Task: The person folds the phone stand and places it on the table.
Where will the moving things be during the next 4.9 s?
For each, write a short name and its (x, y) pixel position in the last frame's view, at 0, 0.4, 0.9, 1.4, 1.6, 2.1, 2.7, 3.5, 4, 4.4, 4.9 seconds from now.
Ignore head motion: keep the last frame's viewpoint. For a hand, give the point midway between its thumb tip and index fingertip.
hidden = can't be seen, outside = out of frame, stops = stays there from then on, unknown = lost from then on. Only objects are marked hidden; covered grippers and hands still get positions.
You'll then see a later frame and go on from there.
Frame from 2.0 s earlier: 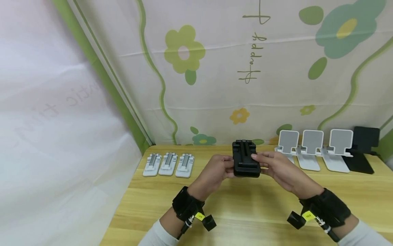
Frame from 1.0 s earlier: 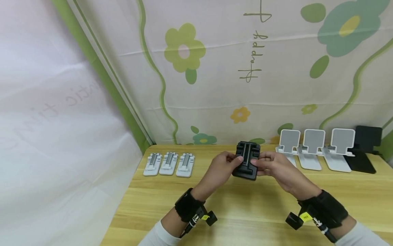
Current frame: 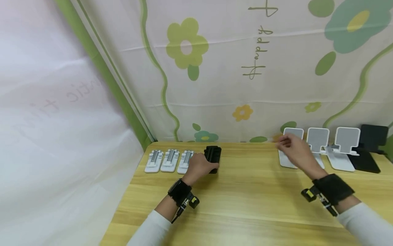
black folding phone stand: (212, 157) (207, 160) (207, 160) (204, 161) stops
white folding phone stand: (289, 149) (288, 147) (288, 147) (278, 145) (262, 146) (254, 154) (253, 152) (253, 156) (249, 157) (244, 157) (238, 150)
left hand: (214, 168) (208, 172) (208, 173) (223, 157) (236, 160) (243, 161) (248, 163) (247, 166) (241, 166) (236, 159) (230, 151)
right hand: (278, 143) (294, 132) (294, 131) (283, 129) (270, 129) (259, 133) (250, 137) (247, 142) (251, 137) (246, 151) (237, 160)

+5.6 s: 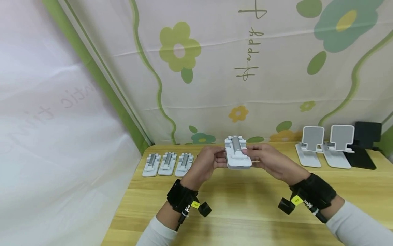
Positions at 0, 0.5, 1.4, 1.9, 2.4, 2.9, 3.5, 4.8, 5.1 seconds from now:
white folding phone stand: (238, 152) (238, 155) (225, 157) (159, 181) (142, 189) (141, 193) (137, 195) stops
white folding phone stand: (311, 147) (311, 147) (311, 147) (308, 146) (307, 147) (307, 148) (243, 157) (238, 156) (240, 159)
left hand: (230, 151) (234, 156) (225, 169) (158, 192) (139, 204) (142, 194) (217, 164) (234, 164) (237, 165)
right hand: (243, 151) (243, 155) (255, 150) (314, 126) (315, 130) (315, 129) (256, 135) (240, 145) (241, 146)

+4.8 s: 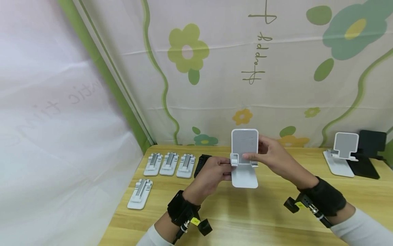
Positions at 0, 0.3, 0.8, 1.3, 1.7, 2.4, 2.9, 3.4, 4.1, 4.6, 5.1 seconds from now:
white folding phone stand: (244, 159) (247, 162) (242, 166) (233, 160) (229, 158) (235, 162) (237, 163) (239, 161) (226, 163) (171, 178) (161, 187)
left hand: (238, 166) (241, 168) (236, 168) (229, 159) (224, 157) (226, 157) (231, 162) (243, 165) (224, 172) (171, 187) (159, 199)
right hand: (245, 148) (246, 149) (248, 149) (235, 168) (234, 165) (242, 165) (243, 167) (243, 168) (260, 157) unknown

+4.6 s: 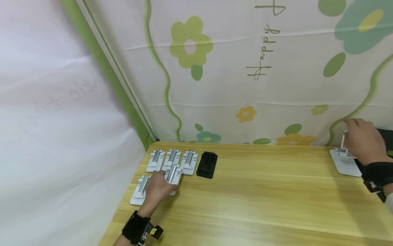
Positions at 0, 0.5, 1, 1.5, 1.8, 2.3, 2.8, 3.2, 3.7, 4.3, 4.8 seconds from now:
white folding phone stand: (173, 176) (163, 185) (164, 185) (160, 190) stops
white folding phone stand: (349, 155) (346, 155) (345, 156) (317, 148) (275, 155) (247, 172) (251, 161) (251, 162) (252, 166) (249, 165) (238, 157)
left hand: (173, 185) (161, 197) (161, 193) (183, 180) (215, 170) (238, 172) (244, 168) (244, 168) (247, 170) (244, 168) (235, 156)

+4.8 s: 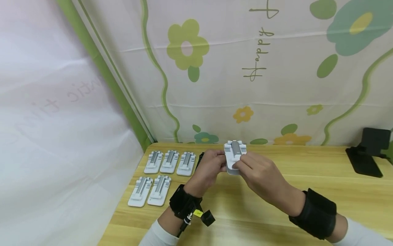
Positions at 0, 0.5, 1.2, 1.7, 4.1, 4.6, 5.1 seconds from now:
white folding phone stand: (235, 156) (236, 157) (238, 160) (239, 163) (181, 185) (179, 186) (176, 188)
black folding phone stand: (370, 152) (370, 152) (370, 152) (370, 152) hidden (312, 150) (248, 168)
left hand: (232, 156) (230, 155) (233, 156) (233, 157) (180, 192) (199, 174) (238, 169)
right hand: (237, 168) (246, 149) (246, 157) (247, 163) unknown

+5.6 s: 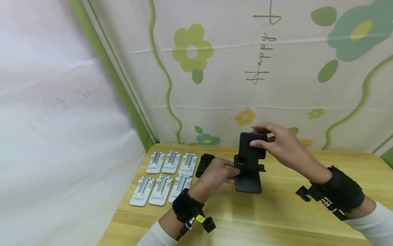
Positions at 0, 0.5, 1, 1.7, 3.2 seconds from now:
black folding phone stand: (250, 163) (249, 159) (251, 164) (247, 162) (237, 159)
left hand: (241, 170) (240, 166) (242, 169) (239, 166) (230, 156)
right hand: (252, 138) (250, 146) (249, 147) (251, 141) (246, 153)

